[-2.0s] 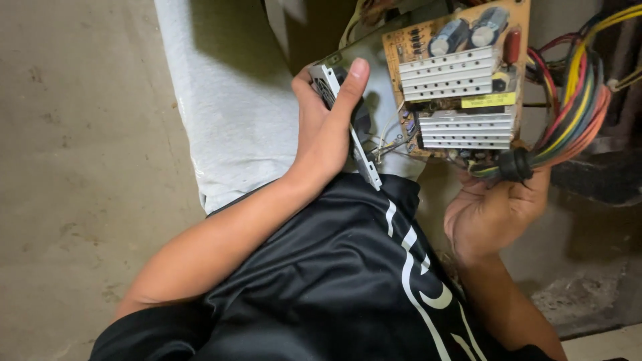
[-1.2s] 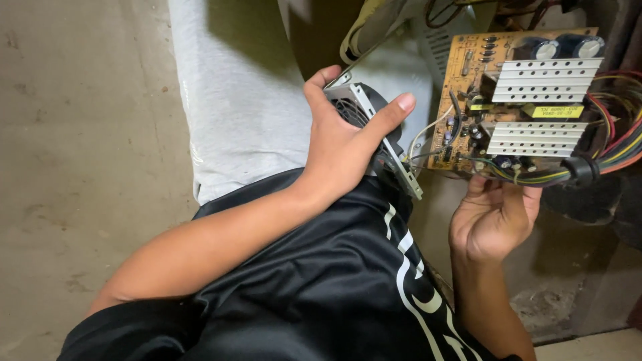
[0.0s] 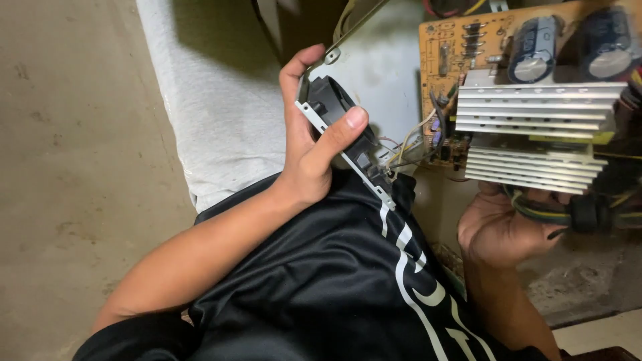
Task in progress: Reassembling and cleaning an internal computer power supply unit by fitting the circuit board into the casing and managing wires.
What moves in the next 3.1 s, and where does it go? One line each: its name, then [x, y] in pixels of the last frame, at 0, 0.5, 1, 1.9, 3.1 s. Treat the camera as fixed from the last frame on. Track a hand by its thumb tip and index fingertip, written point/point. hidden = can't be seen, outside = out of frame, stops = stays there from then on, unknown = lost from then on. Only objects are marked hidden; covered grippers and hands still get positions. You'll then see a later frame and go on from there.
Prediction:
power supply circuit board with heatsinks and wires: [527, 103] [502, 97] [488, 94] [461, 100] [448, 99]
metal power supply casing with fan: [369, 95] [375, 104] [370, 106] [376, 122] [373, 134]
left hand: [356, 119]/[322, 50] [371, 122]/[328, 69] [374, 123]/[317, 88] [374, 44]/[363, 28] [423, 53]/[413, 64]
right hand: [539, 190]/[564, 158] [507, 175]/[533, 146] [498, 152]/[511, 141] [482, 155]/[501, 136] [483, 133]/[487, 125]

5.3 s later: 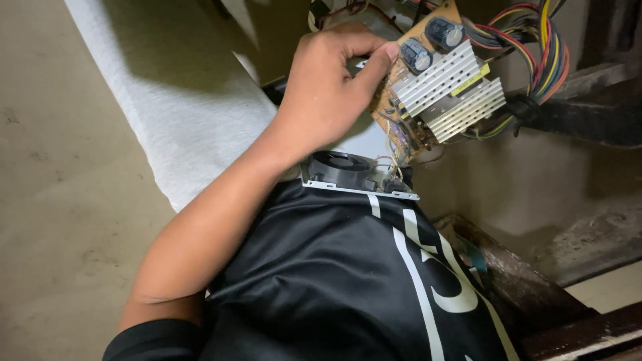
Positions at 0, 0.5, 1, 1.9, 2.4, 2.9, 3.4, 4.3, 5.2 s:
power supply circuit board with heatsinks and wires: [436, 88] [433, 92] [430, 99] [430, 94] [433, 51] [414, 41] [409, 49] [401, 37] [398, 43]
metal power supply casing with fan: [359, 150] [354, 153] [347, 163] [350, 156] [401, 148] [424, 117] [428, 123] [422, 110] [438, 104]
green-handled paintbrush: hidden hidden [556, 222] [437, 216] [516, 144] [536, 76] [611, 69] [415, 198] [387, 148]
left hand: [389, 50]/[391, 56] [390, 54]/[390, 59] [391, 70]/[390, 74] [392, 66]/[394, 67] [374, 72]/[377, 65] [383, 84]/[369, 63] [377, 82]/[373, 57] [370, 82]/[373, 63] [369, 83]/[369, 82]

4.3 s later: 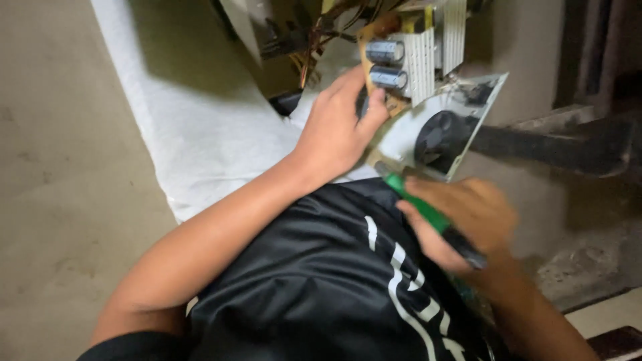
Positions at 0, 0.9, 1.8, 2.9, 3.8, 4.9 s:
metal power supply casing with fan: [426, 122] [441, 118] [433, 122] [436, 119] [432, 120] [432, 123]
green-handled paintbrush: [416, 206] [391, 158] [411, 176] [423, 176] [430, 168] [430, 158]
left hand: [379, 95]/[381, 77] [377, 95]/[378, 95] [378, 95]/[378, 94] [377, 96]/[376, 97] [376, 95]/[376, 95] [379, 100]/[381, 93]
right hand: [409, 198]/[412, 175] [392, 186]/[386, 140] [413, 201]/[412, 171] [411, 200]/[409, 173] [420, 195]/[413, 169] [412, 155]/[428, 142]

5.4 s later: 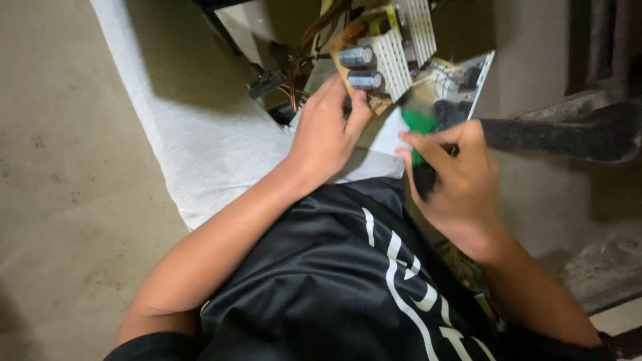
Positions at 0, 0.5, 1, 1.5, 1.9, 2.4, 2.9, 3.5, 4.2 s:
metal power supply casing with fan: [411, 112] [406, 121] [395, 127] [398, 123] [402, 118] [401, 116] [405, 114] [413, 117] [401, 123]
green-handled paintbrush: [421, 135] outside outside outside outside outside [563, 137] [530, 209] [492, 149]
left hand: [361, 97]/[363, 88] [358, 101]/[346, 78] [354, 105]/[343, 75] [350, 99]/[344, 82] [352, 98]/[343, 75] [347, 94]/[346, 74] [348, 92]/[353, 92] [350, 94]/[360, 87] [351, 94]/[356, 92]
right hand: [406, 152]/[401, 139] outside outside outside outside outside outside [596, 210]/[601, 153] [449, 103]/[438, 93]

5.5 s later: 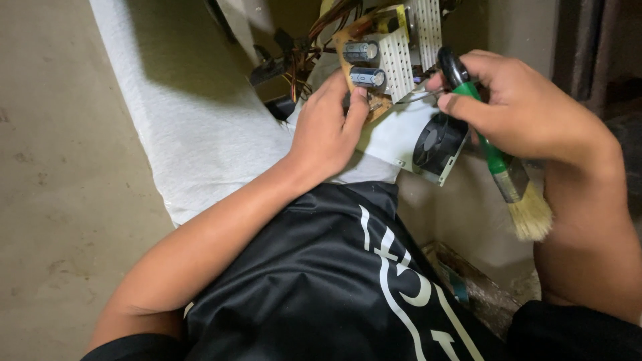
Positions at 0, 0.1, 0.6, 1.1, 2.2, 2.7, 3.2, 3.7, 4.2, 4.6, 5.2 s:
metal power supply casing with fan: [406, 130] [405, 130] [405, 129] [407, 129] [419, 118] stops
green-handled paintbrush: [490, 148] [490, 150] [482, 150] [487, 136] [390, 174] [386, 176] [403, 185] [401, 210] [399, 184] [380, 172] [381, 169]
left hand: [360, 93]/[363, 91] [360, 94]/[362, 94] [359, 94]/[364, 88] [359, 93]/[364, 93] [360, 95]/[362, 84] [358, 97]/[362, 85] [358, 99]/[360, 82] [360, 100]/[361, 81] [367, 104]/[358, 76] stops
right hand: [451, 104]/[437, 91] [448, 110]/[438, 96] [442, 107]/[437, 98] [475, 106]/[480, 83] [374, 202]/[387, 194] [368, 193]/[386, 189] [384, 209]/[412, 196] [395, 233]/[430, 214] [389, 224]/[393, 213] [353, 197]/[357, 184] [363, 182]/[364, 176]

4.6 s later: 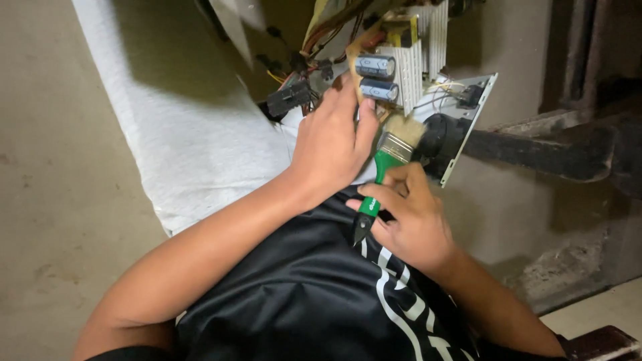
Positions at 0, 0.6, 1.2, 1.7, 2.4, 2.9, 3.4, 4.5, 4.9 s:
power supply circuit board with heatsinks and wires: [398, 66] [398, 68] [391, 65] [394, 66] [394, 64] [397, 67] [398, 64] [401, 60] [412, 74]
metal power supply casing with fan: [426, 122] [423, 124] [423, 122] [416, 128] [424, 123] [426, 124] [417, 132] [414, 131] [387, 157]
green-handled paintbrush: [383, 175] [384, 173] [388, 166] [408, 199] [405, 161] [382, 152] [393, 181] [551, 165] [475, 179]
left hand: [369, 107]/[361, 75] [370, 107]/[365, 77] [368, 104]/[360, 77] [370, 106]/[362, 85] [365, 101]/[370, 96] [368, 104]/[371, 96] [366, 101]/[366, 100] [367, 96]/[368, 91] [363, 91]/[364, 97]
right hand: [355, 200]/[359, 188] [366, 186]/[366, 180] [378, 179]/[369, 165] [385, 205]/[387, 190] [388, 189]/[398, 157] [364, 171]/[389, 128] [428, 216]/[384, 176] [543, 118]/[551, 82] [449, 169]/[445, 140]

